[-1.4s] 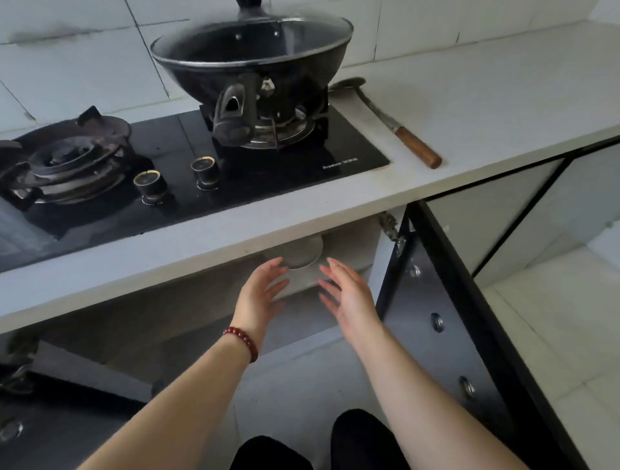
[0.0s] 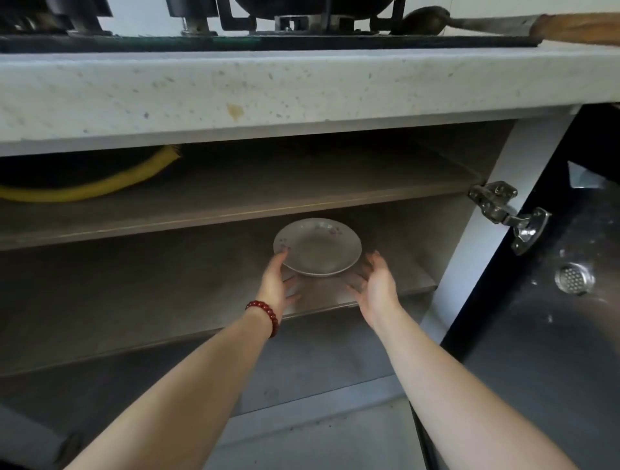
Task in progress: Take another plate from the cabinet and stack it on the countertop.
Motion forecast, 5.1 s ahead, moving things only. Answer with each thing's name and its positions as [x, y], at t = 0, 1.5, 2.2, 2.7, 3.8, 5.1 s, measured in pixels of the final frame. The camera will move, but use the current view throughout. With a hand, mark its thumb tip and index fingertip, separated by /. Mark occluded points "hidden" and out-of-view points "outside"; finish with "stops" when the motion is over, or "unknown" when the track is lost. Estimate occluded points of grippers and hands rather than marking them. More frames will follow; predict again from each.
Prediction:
white plate with pink flowers: [318, 246] [318, 259] [320, 279] [320, 292] hidden hidden
left hand: [284, 249]/[286, 252] [273, 257]/[286, 262] [263, 262]/[277, 272] [254, 261]/[260, 269] unknown
right hand: [371, 254]/[361, 251] [379, 265]/[365, 265] [385, 267]/[371, 267] [393, 267]/[377, 270] unknown

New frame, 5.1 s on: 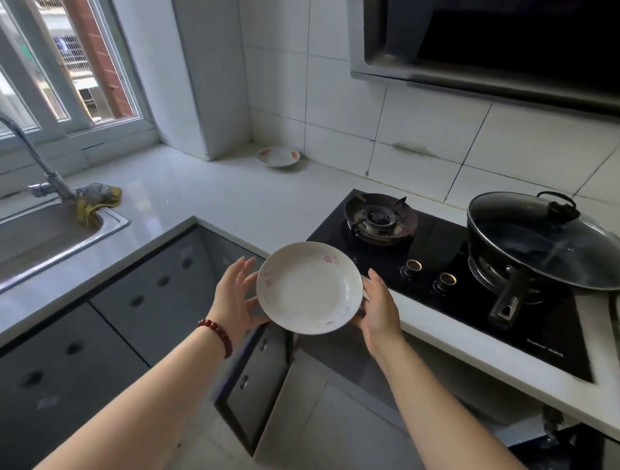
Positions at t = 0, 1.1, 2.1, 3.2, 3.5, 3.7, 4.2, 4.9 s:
white plate with pink flowers: [309, 288] [159, 185] [204, 140] [268, 138] [275, 143] stops
left hand: [245, 260]/[257, 259] [102, 159]/[124, 165] [167, 115]/[182, 123] [250, 121]/[252, 128] [260, 129]/[258, 134] [264, 130]/[262, 137] stops
right hand: [371, 273]/[364, 266] [209, 176]/[202, 174] [239, 137]/[245, 139] [291, 135]/[287, 142] [297, 136]/[299, 144] [299, 139]/[303, 143] [301, 140]/[305, 142] [297, 144]/[302, 147]

